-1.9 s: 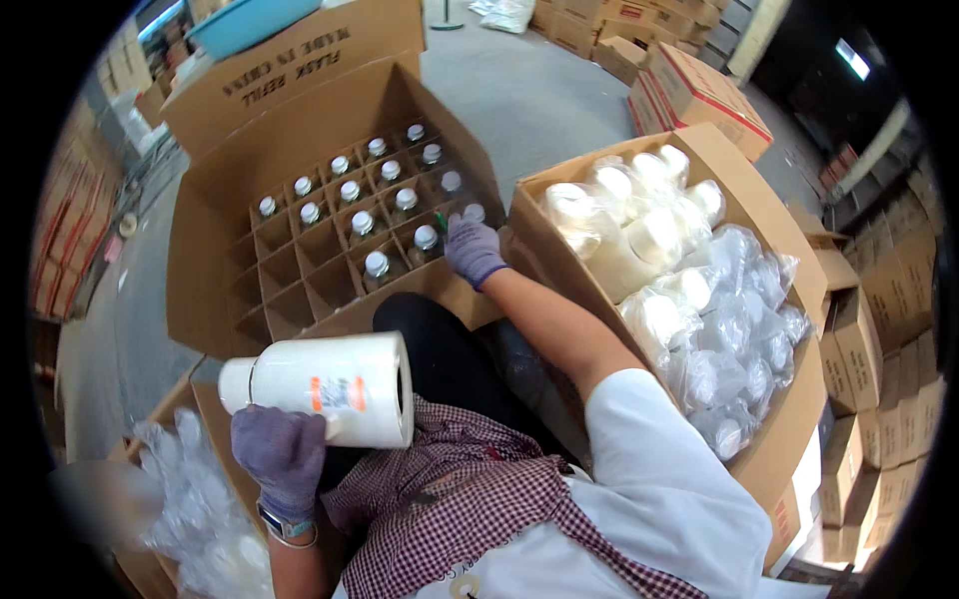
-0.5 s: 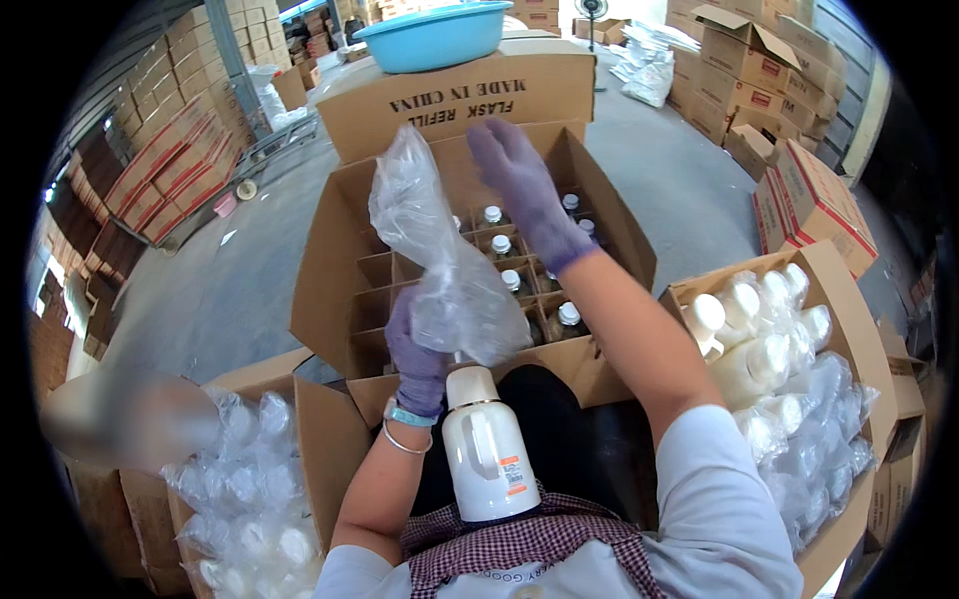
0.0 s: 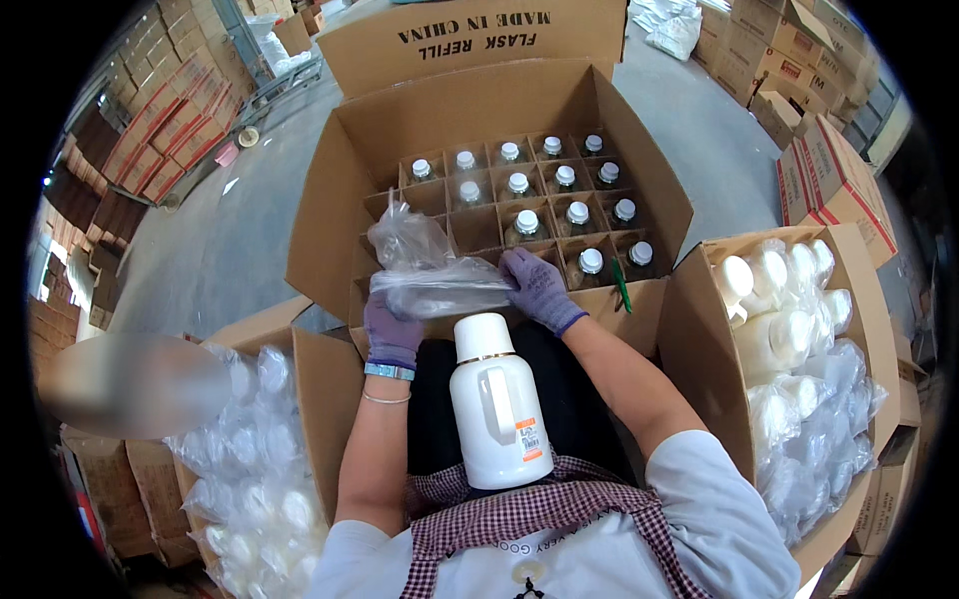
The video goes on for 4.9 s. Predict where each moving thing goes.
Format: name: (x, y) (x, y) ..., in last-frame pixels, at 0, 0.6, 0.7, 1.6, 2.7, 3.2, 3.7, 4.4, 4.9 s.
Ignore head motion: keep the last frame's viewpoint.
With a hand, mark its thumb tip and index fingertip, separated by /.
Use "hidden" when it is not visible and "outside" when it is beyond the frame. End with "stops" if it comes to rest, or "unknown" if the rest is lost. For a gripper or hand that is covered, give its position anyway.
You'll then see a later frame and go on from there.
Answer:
white flask with orange label: (499, 407) (499, 412) (495, 413) (795, 338) (759, 351) stops
clear plastic bag: (430, 270) (485, 396) (473, 400) (808, 348) (759, 354) stops
white flask body with handle: (730, 305) (730, 305) (730, 305) hidden (730, 306) (742, 323) (629, 360) (393, 355) (431, 357)
white cup cap: (733, 277) (733, 277) (733, 277) (733, 277) (737, 271) (739, 265) (810, 445) (529, 273) (529, 273)
left hand: (398, 287)/(406, 270) (463, 491)/(456, 479) (455, 506)/(455, 491) (515, 487)/(528, 453) (514, 456)/(521, 420) (555, 467)/(569, 429) (479, 379)/(511, 330) (313, 408)/(330, 364) (355, 393)/(366, 359)
right hand: (512, 282)/(508, 264) (568, 496)/(557, 485) (561, 469)/(566, 455) (799, 387)/(806, 375) (720, 284)/(737, 245) (753, 239)/(731, 249) (841, 447)/(761, 392) (495, 294)/(484, 290) (535, 385)/(538, 320)

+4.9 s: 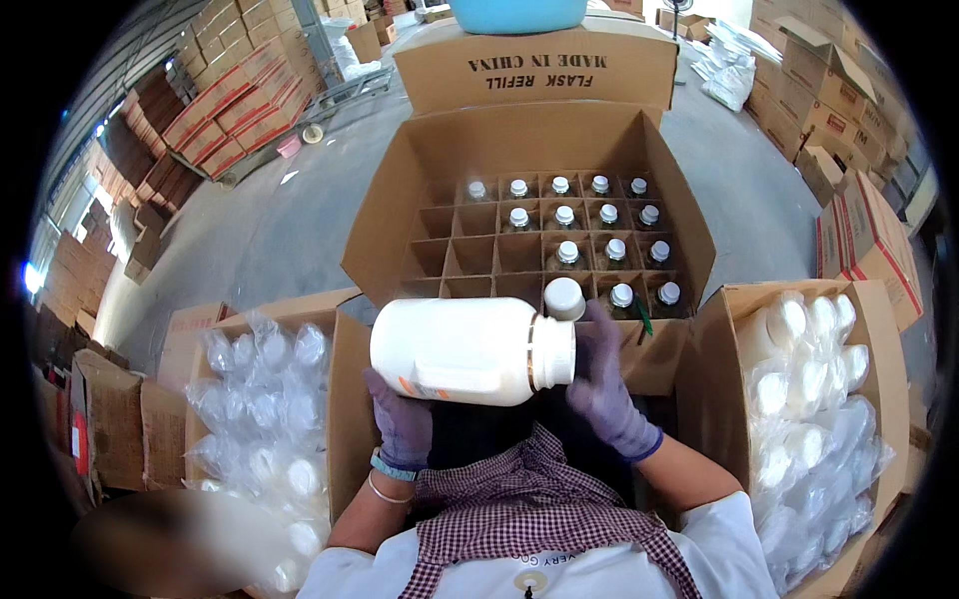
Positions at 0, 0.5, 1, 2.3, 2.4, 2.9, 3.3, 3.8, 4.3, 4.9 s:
white flask body with handle: (462, 352) (487, 340) (614, 270) (535, 403) (521, 437) (453, 414) (442, 449) (418, 490) (411, 450) (386, 376)
white cup cap: (563, 298) (563, 298) (563, 298) (563, 298) (563, 298) (563, 298) (563, 298) (563, 298) (563, 298) (527, 311)
round white flask base with black centre: hidden (418, 291) (471, 306) stops
glass flask refill with white stopper: (518, 220) (518, 220) (518, 220) (447, 456) (454, 456) (482, 456) (506, 455) (474, 501) (424, 456) (440, 352)
left hand: (386, 374)/(401, 350) (434, 318)/(424, 288) (476, 337)/(461, 310) (456, 448)/(446, 360) (433, 480)/(425, 428) (461, 429)/(465, 392) (473, 437)/(479, 407) (431, 453)/(440, 426) (392, 432)/(403, 411) (331, 405)/(348, 376)
right hand: (550, 390)/(562, 334) (564, 409)/(556, 407) (665, 338)/(695, 306) (614, 351)/(603, 317) (581, 377)/(576, 355) (526, 455)/(542, 384) (491, 498)/(507, 412) (473, 558)/(461, 481) (447, 449)/(407, 391) (542, 343)/(540, 275)

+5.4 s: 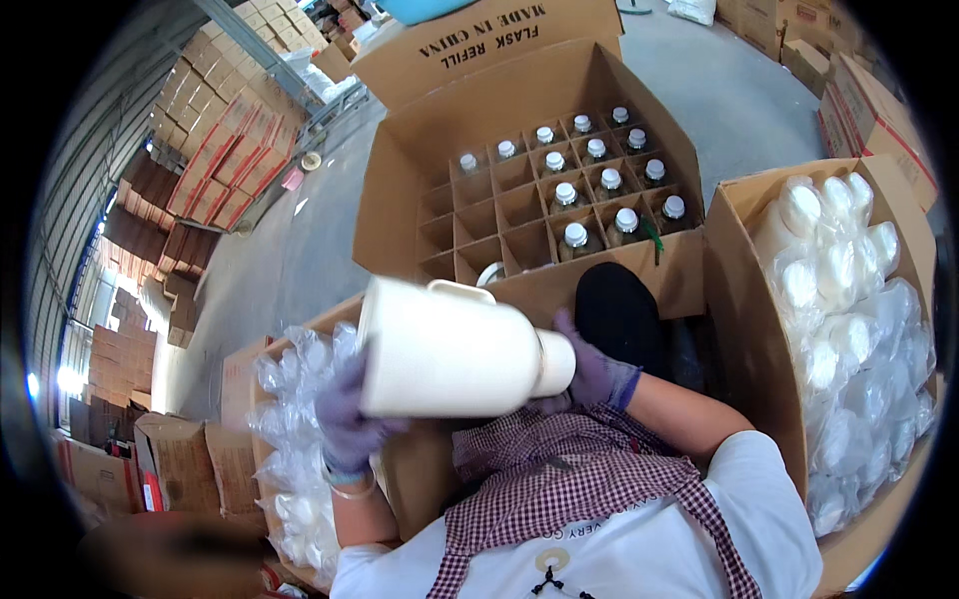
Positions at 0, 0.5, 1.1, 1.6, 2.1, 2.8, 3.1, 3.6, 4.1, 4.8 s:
white flask body with handle: (450, 352) (456, 324) (534, 356) (528, 329) (523, 344) (523, 344) (523, 344) (523, 344) (525, 333) (524, 343)
white cup cap: (553, 364) (557, 345) (555, 412) (550, 398) (551, 407) (551, 407) (551, 407) (551, 407) (551, 407) hidden
round white flask base with black centre: (490, 274) (490, 274) (490, 274) (485, 263) (462, 292) (466, 301) (475, 281) (466, 254) (514, 285) (510, 288)
left hand: (410, 418)/(391, 379) (398, 366)/(395, 338) (511, 319)/(513, 316) (484, 270)/(473, 261) (445, 311)/(458, 278) (496, 317)/(464, 266) (492, 323)/(445, 260) (449, 291)/(453, 262) (484, 301)/(506, 297) (468, 328)/(464, 321)
right hand: (563, 312)/(518, 349) (563, 378)/(559, 324) (556, 333)/(553, 299) (567, 308)/(563, 274) (482, 320)/(472, 247) (482, 312)/(482, 250) (487, 296)/(487, 227) (508, 255)/(517, 241) (536, 291)/(526, 291) (542, 351)/(519, 335)

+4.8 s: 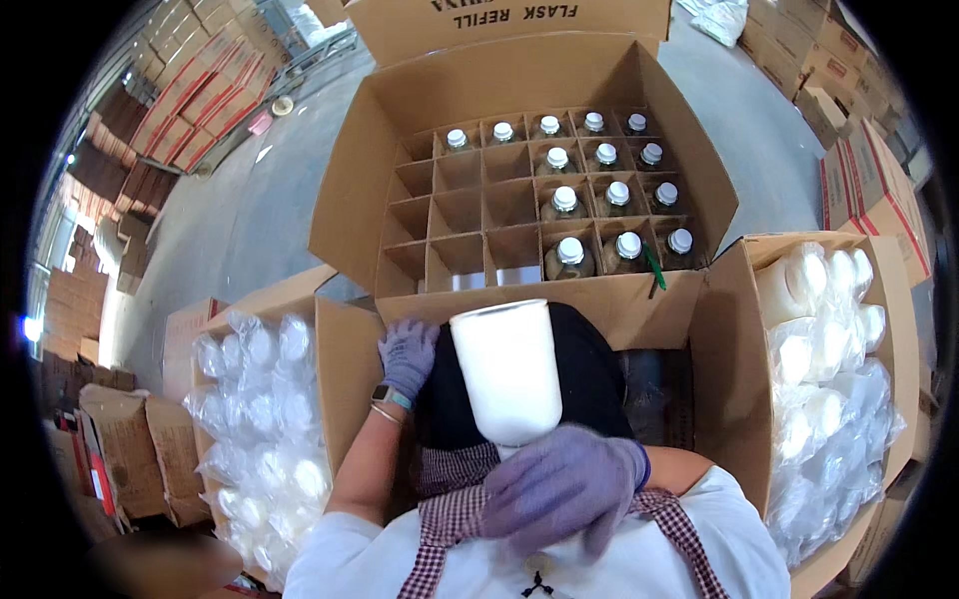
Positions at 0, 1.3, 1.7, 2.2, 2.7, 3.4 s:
white flask body with handle: (506, 374) (559, 437) (529, 435) (518, 429) (536, 461) (560, 432)
round white flask base with black centre: (499, 308) (596, 399) (553, 395) (525, 397) (565, 452) (598, 404)
green-handled tool: (656, 271) (656, 271) (656, 271) (666, 232) (624, 515) (614, 355)
left hand: (436, 331)/(432, 320) (536, 459)/(516, 394) (523, 474)/(492, 400) (473, 452)/(486, 399) (517, 431)/(551, 404) (531, 477)/(511, 413)
right hand: (525, 387)/(501, 364) (573, 422)/(552, 360) (558, 437)/(526, 352) (663, 249)/(669, 234) (608, 490)/(591, 486) (604, 376)/(615, 382)

